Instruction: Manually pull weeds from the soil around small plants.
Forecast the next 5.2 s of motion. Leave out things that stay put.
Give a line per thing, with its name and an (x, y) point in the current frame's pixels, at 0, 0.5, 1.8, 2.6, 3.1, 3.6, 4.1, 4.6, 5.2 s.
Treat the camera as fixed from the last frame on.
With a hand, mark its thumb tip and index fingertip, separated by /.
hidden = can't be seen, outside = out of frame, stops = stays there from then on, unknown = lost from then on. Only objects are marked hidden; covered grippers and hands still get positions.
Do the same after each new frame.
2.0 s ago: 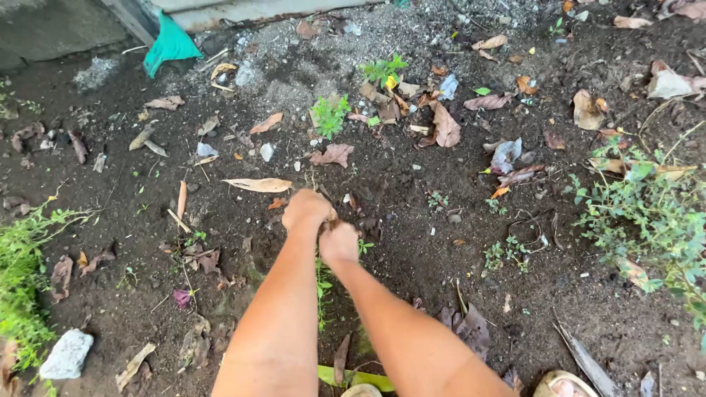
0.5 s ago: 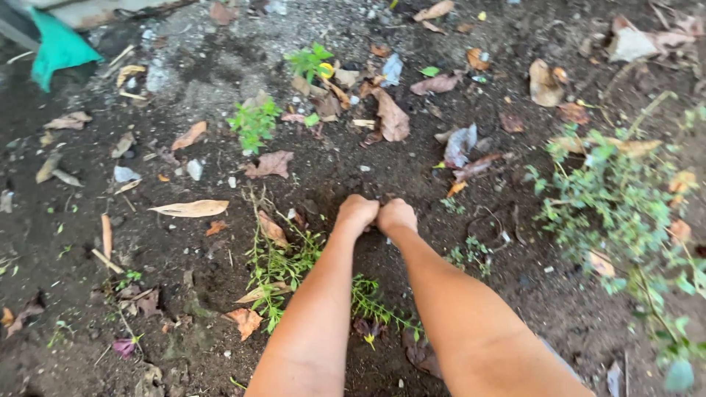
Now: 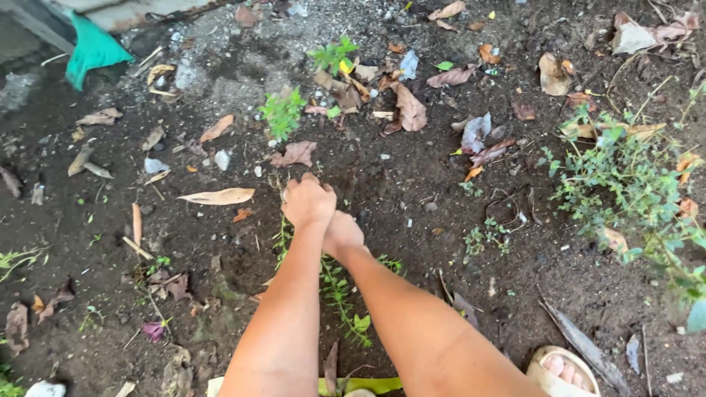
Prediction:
left hand: (328, 185)/(315, 185) (437, 210)/(430, 204) (479, 261)/(479, 255) (447, 228)/(446, 225) (458, 262)/(453, 259) (440, 208)/(431, 213) (475, 203)/(483, 189) (465, 195)/(463, 195) (435, 201)/(427, 177)
right hand: (316, 223)/(327, 222) (450, 228)/(458, 226) (474, 258)/(473, 261) (424, 261)/(425, 259) (507, 251)/(504, 250) (497, 231)/(492, 230) (493, 207)/(488, 205) (490, 213)/(483, 210) (457, 219)/(457, 214)

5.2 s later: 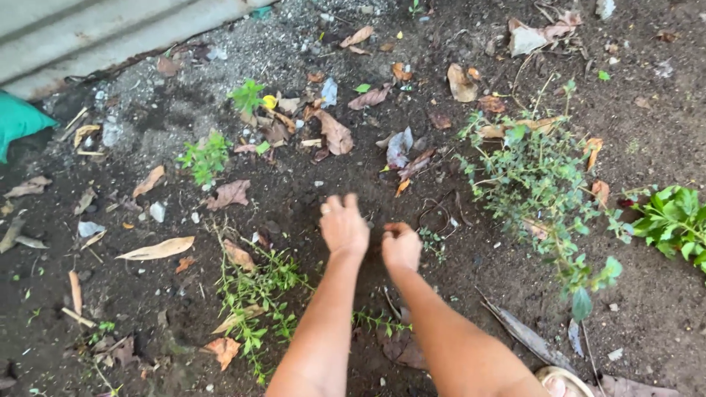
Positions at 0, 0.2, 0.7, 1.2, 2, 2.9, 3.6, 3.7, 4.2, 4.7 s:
tiny gray-green weed: (431, 243) (431, 243) (431, 243) (431, 243) (432, 252) (410, 217) (332, 213) stops
left hand: (360, 221)/(349, 198) (416, 222)/(413, 210) (441, 218)/(441, 209) (385, 199)/(386, 194) (435, 259)/(438, 244) (415, 240)/(415, 231) (419, 258)/(420, 247) (443, 290)/(453, 279) (459, 310)/(464, 307) (443, 256)/(442, 252)
right hand: (388, 233)/(389, 228) (440, 227)/(441, 222) (465, 225)/(463, 220) (462, 231)/(461, 226) (477, 249)/(475, 244) (454, 247)/(452, 242) (500, 259)/(500, 257) (520, 271)/(517, 267) (518, 271)/(517, 267) (512, 246)/(513, 250)

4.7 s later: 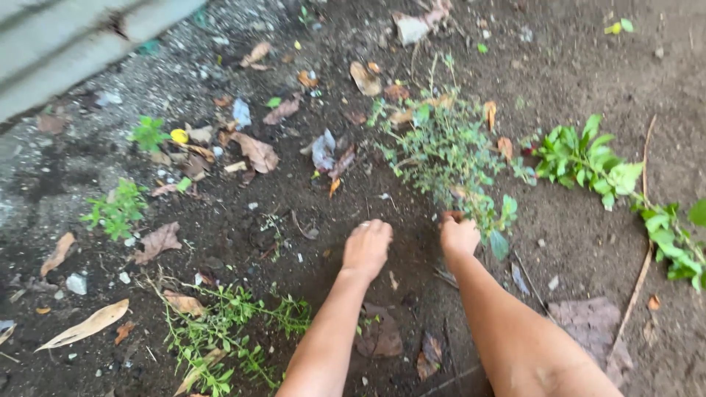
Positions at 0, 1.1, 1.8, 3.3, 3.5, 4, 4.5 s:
bushy gray-green weed: (441, 149) (441, 149) (441, 149) (441, 149) (441, 149) (435, 128) (394, 156)
thin gray-green weed sprig: hidden (465, 139) (398, 159) (249, 211) stops
left hand: (386, 240)/(385, 237) (474, 144)/(482, 144) (433, 175)/(423, 173) (397, 217)/(383, 209) (463, 194)/(461, 189) (467, 149)/(466, 145) (438, 146)/(431, 146)
right hand: (446, 214)/(449, 218) (422, 183)/(411, 171) (432, 185)/(417, 176) (432, 194)/(431, 188) (486, 194)/(489, 186) (483, 166)/(479, 161) (456, 153)/(437, 148)

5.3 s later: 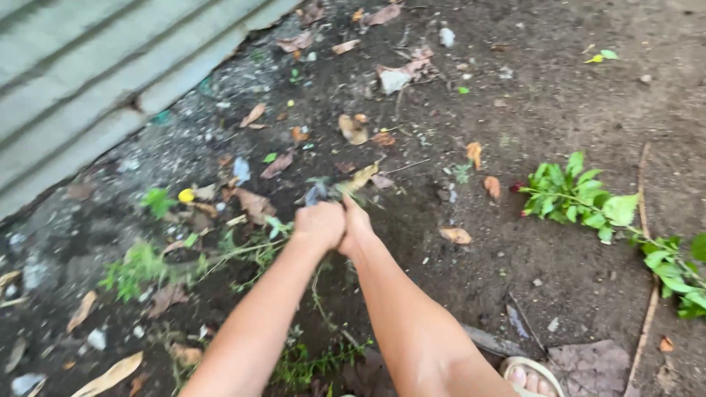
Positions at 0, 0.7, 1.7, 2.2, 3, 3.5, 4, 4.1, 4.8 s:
bushy gray-green weed: (281, 237) (276, 249) (276, 249) (276, 249) (284, 279) (311, 269) stops
left hand: (337, 219)/(335, 223) (420, 188)/(404, 177) (442, 190)/(439, 190) (388, 184)/(382, 182) (298, 258)/(293, 220) (301, 229)/(301, 231) (147, 273)/(149, 272) (148, 286)/(153, 279) (277, 259)/(281, 258)
right hand: (344, 193)/(319, 200) (399, 194)/(387, 184) (420, 190)/(411, 189) (353, 233)/(346, 236) (335, 256)/(330, 256) (323, 196)/(321, 195) (255, 243)/(251, 242) (256, 252)/(252, 251) (225, 227)/(230, 223)

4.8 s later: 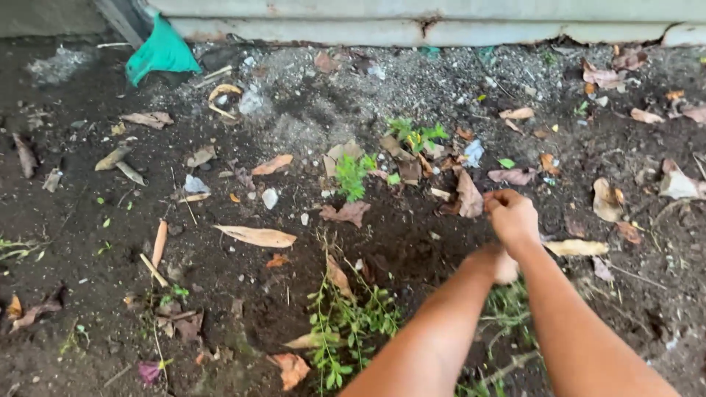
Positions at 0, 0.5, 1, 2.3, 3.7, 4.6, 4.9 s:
small bright green weed: (353, 174) (353, 174) (313, 165) (318, 254) hidden hidden hidden
small broad-leaved green weed: (417, 135) (417, 135) (417, 135) (417, 135) (314, 227) (325, 236) (325, 236)
left hand: (493, 258)/(485, 257) (387, 193)/(389, 182) (346, 178)/(346, 161) (423, 180)/(430, 167) (350, 241)/(347, 238) (279, 241)/(271, 221) (286, 217)/(281, 201)
right hand: (490, 203)/(488, 200) (441, 188)/(442, 186) (396, 204)/(392, 203) (430, 202)/(426, 202) (387, 203)/(387, 203) (358, 221)/(349, 193) (370, 209)/(367, 175)

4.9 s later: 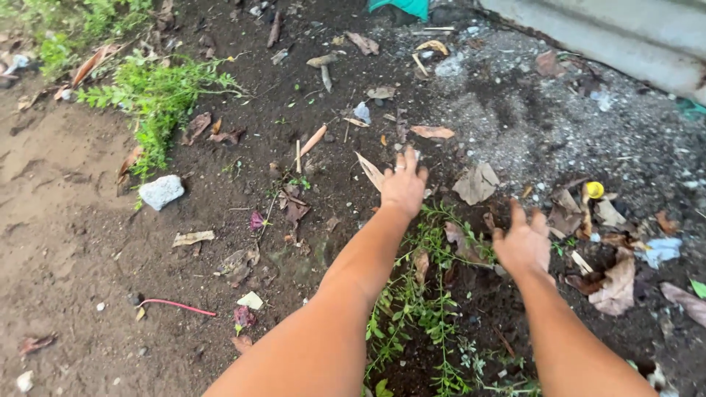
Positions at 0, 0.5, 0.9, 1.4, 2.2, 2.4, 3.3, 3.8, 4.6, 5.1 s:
left hand: (417, 186)/(422, 170) (307, 188)/(301, 181) (296, 195)/(274, 169) (356, 187)/(358, 186) (511, 165)/(548, 125) (511, 150)/(558, 109) (156, 308)/(157, 220) outside outside outside
right hand: (497, 231)/(518, 198) (483, 224)/(500, 198) (454, 212)/(467, 188) (484, 229)/(493, 209) (584, 206)/(618, 169) (589, 200)/(628, 155) (365, 212)/(385, 125) (36, 175)/(67, 93) (2, 31)/outside outside

